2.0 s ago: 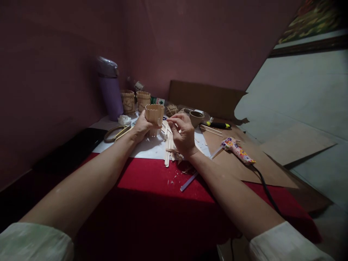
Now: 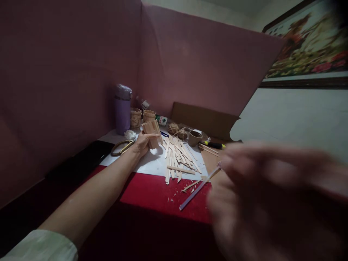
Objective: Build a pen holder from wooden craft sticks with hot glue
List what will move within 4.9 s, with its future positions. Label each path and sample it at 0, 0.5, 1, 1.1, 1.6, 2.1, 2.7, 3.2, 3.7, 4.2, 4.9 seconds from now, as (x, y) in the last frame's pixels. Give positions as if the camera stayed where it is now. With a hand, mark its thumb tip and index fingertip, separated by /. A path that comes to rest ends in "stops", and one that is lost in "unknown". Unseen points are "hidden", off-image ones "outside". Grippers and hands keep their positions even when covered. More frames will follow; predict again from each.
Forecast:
wooden craft stick pen holder: (152, 133) (158, 132) (164, 132) (165, 132) (150, 130) (161, 135) (160, 134) (164, 136) (168, 140) (173, 142) (175, 144)
floral hot glue gun: (231, 170) (231, 170) (231, 170) (231, 170) (231, 170) (231, 168) (231, 165) (226, 146) (205, 150) (196, 153) (200, 146)
left hand: (161, 136)/(154, 126) (165, 132)/(161, 128) (174, 135)/(167, 132) (175, 136)/(167, 132) (154, 123)/(151, 124) (163, 129)/(164, 128) (162, 129)/(162, 127) (168, 131)/(169, 130) (167, 130)/(174, 133) (174, 132)/(178, 133) (179, 134)/(184, 139)

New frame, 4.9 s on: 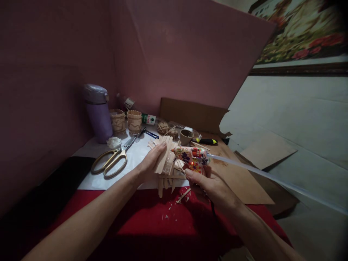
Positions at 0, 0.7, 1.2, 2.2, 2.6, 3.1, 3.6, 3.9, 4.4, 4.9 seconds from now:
floral hot glue gun: (194, 159) (194, 158) (193, 160) (190, 164) (189, 166) (187, 169) (185, 170) (185, 172) stops
left hand: (169, 144)/(175, 147) (169, 143)/(175, 151) (169, 144)/(176, 149) (168, 142)/(176, 148) (167, 142)/(175, 147) (166, 141)/(175, 145) (165, 140)/(172, 145) (163, 140)/(172, 144) stops
right hand: (185, 169)/(197, 182) (184, 168)/(193, 178) (184, 170)/(195, 182) (181, 174)/(192, 185) (179, 177)/(190, 187) (177, 179)/(188, 189) (176, 181)/(185, 191) (175, 182)/(185, 192) (175, 185)/(186, 194) (174, 186)/(183, 195)

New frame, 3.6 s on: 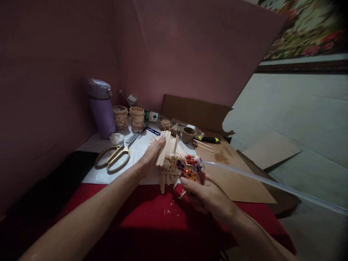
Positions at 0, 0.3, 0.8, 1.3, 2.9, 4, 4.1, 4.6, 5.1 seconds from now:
wooden craft stick pen holder: (167, 149) (167, 149) (167, 148) (166, 148) (159, 146) (156, 143) (157, 144) (168, 150) (167, 151)
floral hot glue gun: (189, 165) (188, 167) (188, 168) (187, 169) (215, 159) (217, 164) stops
flat wooden craft stick: (175, 173) (175, 173) (175, 173) (175, 173) (175, 173) (180, 164) (184, 165) (178, 150) (173, 149)
left hand: (167, 136)/(174, 141) (166, 136)/(174, 141) (164, 136)/(173, 139) (164, 136)/(172, 140) (156, 133)/(165, 136) (153, 132)/(162, 133) (155, 132)/(164, 134) (168, 138)/(180, 143) (167, 140)/(175, 144)
right hand: (178, 177)/(187, 187) (178, 178)/(187, 188) (177, 180)/(188, 190) (177, 181)/(185, 190) (218, 161)/(217, 162) (178, 163)/(178, 163) (180, 156)/(181, 152) (180, 135)/(182, 133) (176, 132)/(180, 132)

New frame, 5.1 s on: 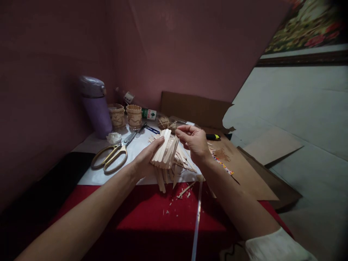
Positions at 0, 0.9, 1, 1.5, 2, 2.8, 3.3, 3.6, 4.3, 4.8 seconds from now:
left hand: (165, 139)/(173, 142) (175, 146)/(175, 145) (175, 147)/(175, 145) (177, 150)/(175, 143) (168, 141)/(169, 138) (172, 142)/(171, 135) (175, 145)/(173, 134) (174, 144)/(174, 136) stops
right hand: (174, 130)/(178, 130) (174, 131)/(174, 134) (175, 131)/(174, 134) (173, 130)/(173, 134) (160, 160)/(167, 139) (162, 166)/(165, 136) (162, 166)/(166, 137) (164, 168)/(167, 137) (165, 163)/(167, 141) (164, 161)/(167, 141)

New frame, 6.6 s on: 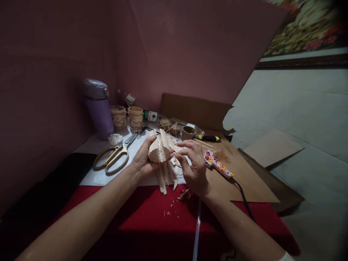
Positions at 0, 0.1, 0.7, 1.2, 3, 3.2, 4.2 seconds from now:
wooden craft stick pen holder: (159, 146) (160, 147) (160, 141) (161, 144) hidden (148, 137) (150, 139)
left hand: (159, 136)/(166, 139) (160, 136)/(167, 139) (166, 137)/(164, 133) (162, 138)/(168, 139) unknown
right hand: (177, 154)/(176, 156) (177, 157)/(171, 155) (172, 162)/(165, 155) (180, 158)/(174, 152) (159, 175)/(161, 168) (159, 176)/(159, 169) (164, 168)/(166, 165)

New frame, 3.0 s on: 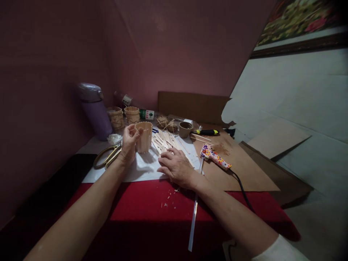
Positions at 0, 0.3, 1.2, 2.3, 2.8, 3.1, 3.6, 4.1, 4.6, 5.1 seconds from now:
wooden craft stick pen holder: hidden (144, 135) (146, 136) (147, 140) (146, 138) (144, 136) (146, 138) (154, 142) (159, 146) (159, 146)
floral hot glue gun: (214, 157) (214, 157) (214, 157) (214, 157) (214, 157) (210, 153) (211, 150) (210, 141) (184, 156) (180, 157)
right hand: (156, 170)/(158, 164) (156, 171)/(157, 165) (161, 164)/(163, 161) (157, 163)/(159, 157) (166, 153)/(164, 149) (211, 154)/(210, 150) (212, 150)/(210, 154) (205, 153)/(206, 155) (177, 166)/(195, 181) (174, 167)/(190, 182)

